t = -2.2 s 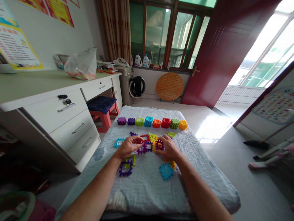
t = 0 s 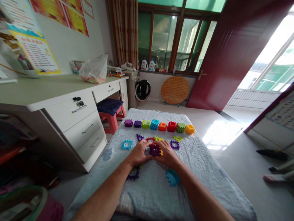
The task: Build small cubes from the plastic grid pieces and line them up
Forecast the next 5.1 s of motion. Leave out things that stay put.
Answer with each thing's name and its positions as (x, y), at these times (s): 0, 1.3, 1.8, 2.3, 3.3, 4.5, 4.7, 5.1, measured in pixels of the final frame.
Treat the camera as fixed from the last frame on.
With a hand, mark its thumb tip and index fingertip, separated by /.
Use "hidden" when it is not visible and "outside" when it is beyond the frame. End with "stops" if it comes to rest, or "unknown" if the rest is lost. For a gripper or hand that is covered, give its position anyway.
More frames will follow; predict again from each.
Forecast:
magenta-purple square grid piece: (155, 151) (123, 122) (127, 121) (128, 121) hidden hidden hidden hidden
magenta-purple window grid piece: (155, 149) (123, 121) (127, 119) stops
red square frame piece: (150, 141) (150, 141) (150, 141) (150, 141) (149, 144) (177, 123) (173, 123) (173, 124)
left hand: (154, 157)/(154, 145) (124, 126)/(124, 118) (125, 123)/(129, 118) (126, 123)/(130, 118) (145, 147)/(148, 147) (146, 142)/(149, 139) stops
right hand: (155, 157)/(153, 144) (170, 143)/(169, 135) (170, 144)/(169, 135) (170, 144)/(169, 135) (170, 145)/(168, 138) (178, 127)/(176, 120) (176, 126)/(175, 120) (175, 126)/(174, 119)

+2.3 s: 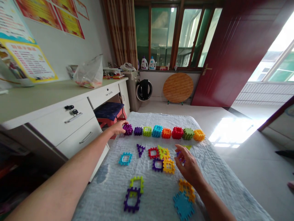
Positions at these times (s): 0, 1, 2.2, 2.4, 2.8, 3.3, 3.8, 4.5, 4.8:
red square frame piece: (153, 153) (152, 157) (184, 129) (179, 128) stops
left hand: (125, 131)/(129, 125) (147, 162)/(150, 162) (148, 156)/(151, 153) (146, 155)/(150, 152) (146, 155)/(149, 151) (143, 152)/(145, 149) (138, 151)/(140, 148) (157, 180)/(159, 167) (157, 175)/(159, 165)
right hand: (177, 158)/(175, 147) (177, 159)/(174, 151) (185, 135)/(183, 126) (183, 133)/(181, 125) (181, 133)/(179, 124) (180, 162)/(177, 155) (180, 161)/(176, 151) (181, 155)/(180, 148) (177, 160)/(180, 147)

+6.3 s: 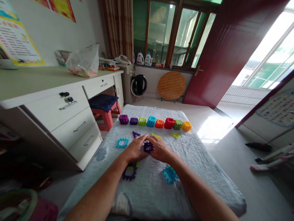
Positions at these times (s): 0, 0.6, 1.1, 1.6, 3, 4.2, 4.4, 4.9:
dark purple square frame piece: (148, 147) (148, 148) (149, 149) (149, 150) (150, 149) (134, 120) stops
dark purple square frame piece: (149, 146) (148, 147) (149, 147) (149, 149) (150, 148) (134, 119) stops
dark purple square frame piece: (130, 171) (130, 171) (130, 171) (130, 171) (150, 147) (135, 117) stops
left hand: (147, 155)/(150, 136) (147, 155)/(150, 136) (148, 154)/(153, 139) (128, 182)/(135, 164) (150, 155)/(151, 145) (133, 121)/(134, 116) (133, 121)/(135, 116) (132, 122)/(135, 118)
right hand: (153, 152)/(145, 140) (151, 153)/(146, 138) (173, 137)/(173, 132) (173, 138)/(172, 133) stops

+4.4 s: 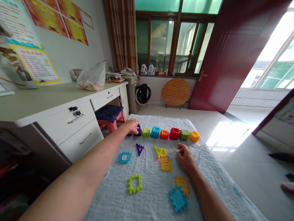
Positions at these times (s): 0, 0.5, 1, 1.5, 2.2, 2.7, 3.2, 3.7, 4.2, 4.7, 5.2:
yellow square grid piece: (162, 153) (162, 153) (162, 153) (162, 153) (161, 153) (167, 152) (166, 163) (168, 160) (173, 157) (176, 157) (176, 157)
left hand: (137, 132)/(139, 127) (136, 133)/(139, 129) (136, 133)/(141, 125) (153, 153)/(158, 145) (153, 157)/(153, 155) (155, 159)/(157, 151) (154, 159)/(155, 154) stops
right hand: (179, 153)/(177, 146) (179, 154)/(177, 146) (179, 154)/(177, 146) (174, 157)/(170, 150) (165, 157)/(160, 148) (170, 151)/(168, 145) (168, 162)/(165, 157) (168, 163)/(163, 155) (169, 160)/(168, 150) (164, 165)/(160, 161) (172, 155)/(169, 151)

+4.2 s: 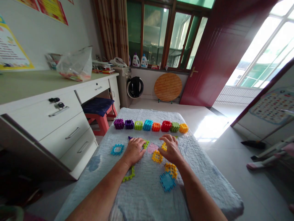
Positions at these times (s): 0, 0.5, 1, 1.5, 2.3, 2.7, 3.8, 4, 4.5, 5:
yellow square grid piece: (157, 157) (157, 157) (157, 157) (157, 157) (157, 157) (157, 157) (157, 153) (157, 153) (167, 147) (166, 148)
yellow square grid piece: (170, 170) (170, 170) (170, 170) (171, 169) (171, 162) (170, 163) (159, 151) (158, 151) (168, 143) (166, 145)
right hand: (160, 149)/(159, 141) (156, 154)/(152, 151) (163, 145)/(161, 141) (174, 170)/(167, 163) (177, 161)/(170, 156) (170, 164)/(168, 162) (156, 154)/(159, 149) (156, 155)/(158, 149) (168, 146)/(169, 138) (165, 149)/(165, 140)

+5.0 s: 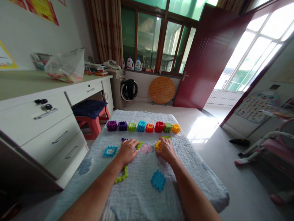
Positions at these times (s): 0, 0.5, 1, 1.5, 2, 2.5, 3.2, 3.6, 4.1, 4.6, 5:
yellow square grid piece: (159, 145) (167, 141) (181, 125) (176, 126) (175, 126) hidden hidden hidden hidden hidden hidden
yellow square grid piece: (158, 147) (167, 142) (181, 126) (176, 127) (175, 127) hidden hidden hidden hidden hidden hidden
yellow square grid piece: (159, 144) (167, 139) (181, 124) (176, 125) stops
solid blue square piece: (158, 180) (158, 180) (158, 180) (158, 180) (158, 180) (158, 180) (158, 180) (158, 180) (156, 179) (142, 164) (140, 160)
blue square frame piece: (110, 151) (110, 151) (110, 151) (110, 151) (110, 151) (110, 151) (110, 151) (110, 151) (111, 152) (112, 150) (123, 143)
left hand: (137, 150)/(140, 145) (137, 150)/(140, 145) (137, 150)/(140, 145) (137, 149)/(139, 145) (137, 150)/(139, 145) (137, 149)/(139, 144) (140, 151)/(145, 148) (130, 141)/(133, 138) (116, 138)/(116, 137) (112, 155)/(115, 147) (126, 145)/(127, 143)
right hand: (158, 149)/(158, 140) (167, 146)/(165, 136) (181, 129)/(180, 121) (179, 129)/(174, 120) (178, 129)/(172, 121) (181, 129)/(180, 122) (158, 152)/(153, 149) (153, 160)/(153, 157) (155, 187)/(149, 168) (144, 160)/(140, 154) (141, 162)/(141, 154)

